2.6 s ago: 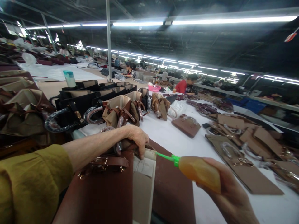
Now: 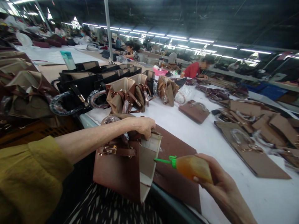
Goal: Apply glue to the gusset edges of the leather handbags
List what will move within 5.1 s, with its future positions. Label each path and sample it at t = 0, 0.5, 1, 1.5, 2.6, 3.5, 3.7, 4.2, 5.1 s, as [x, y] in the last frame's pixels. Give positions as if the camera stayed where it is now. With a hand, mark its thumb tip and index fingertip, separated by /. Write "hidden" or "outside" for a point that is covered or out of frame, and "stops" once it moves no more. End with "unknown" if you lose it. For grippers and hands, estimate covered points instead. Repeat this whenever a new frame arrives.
glue bottle with green nozzle: [192, 168] [188, 182] [187, 190] [203, 180] [182, 158] [184, 165] [183, 166] stops
brown leather handbag: [125, 161] [125, 163] [125, 165] [128, 139] [128, 153] [128, 158] [128, 159] [128, 163] [128, 163]
left hand: [147, 138]/[149, 137] [147, 139]/[149, 138] [147, 140]/[148, 140] [153, 124]/[154, 123] [147, 146]/[154, 140] [141, 155]/[153, 147] [141, 158]/[153, 150] [140, 162]/[152, 155] [140, 163]/[151, 155]
right hand: [193, 173]/[195, 157] [188, 189]/[189, 170] [189, 191]/[188, 176] [208, 178]/[202, 170] [184, 158]/[187, 152] [186, 163]/[187, 157] [185, 165]/[186, 158] [187, 167]/[186, 162] [185, 164]/[185, 160]

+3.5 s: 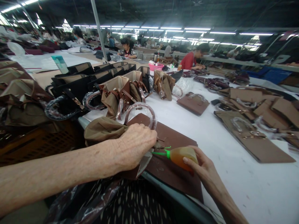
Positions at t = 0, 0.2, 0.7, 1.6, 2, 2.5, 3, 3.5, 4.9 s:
glue bottle with green nozzle: [182, 157] [182, 159] [183, 162] [182, 160] [183, 163] [183, 169] [184, 176] [182, 182] [183, 187]
brown leather handbag: [124, 156] [124, 156] [124, 161] stops
left hand: [137, 152]/[149, 143] [136, 155]/[149, 145] [136, 158]/[148, 150] [137, 159]/[147, 151] [136, 160]/[147, 151] [138, 159]/[148, 151] [139, 159]/[148, 151] [139, 159]/[148, 152] [142, 155]/[149, 151]
right hand: [183, 156]/[185, 150] [183, 157]/[184, 151] [184, 159]/[184, 154] [182, 157]/[183, 153] [183, 159]/[182, 156] [184, 164]/[182, 161] [187, 171]/[181, 166] [184, 177]/[177, 172] [186, 178]/[179, 183]

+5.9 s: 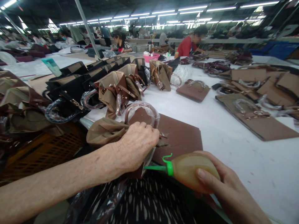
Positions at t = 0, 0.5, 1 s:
glue bottle with green nozzle: [193, 172] [189, 162] [183, 147]
brown leather handbag: [127, 153] [128, 154] [126, 146]
left hand: [145, 146]/[151, 141] [140, 151]/[152, 141] [139, 144]/[148, 136]
right hand: [193, 166]/[189, 160] [187, 158]/[189, 154] [183, 148]/[187, 140]

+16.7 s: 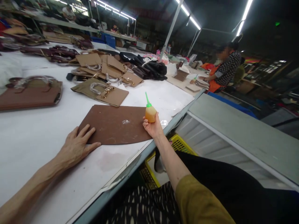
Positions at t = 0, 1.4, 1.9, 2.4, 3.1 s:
glue bottle with green nozzle: [150, 114] hidden hidden hidden [158, 85]
brown leather handbag: [29, 95] [22, 92] [33, 94] [49, 98] [112, 122]
left hand: [98, 142]/[94, 129] [29, 97]/[35, 100] unknown

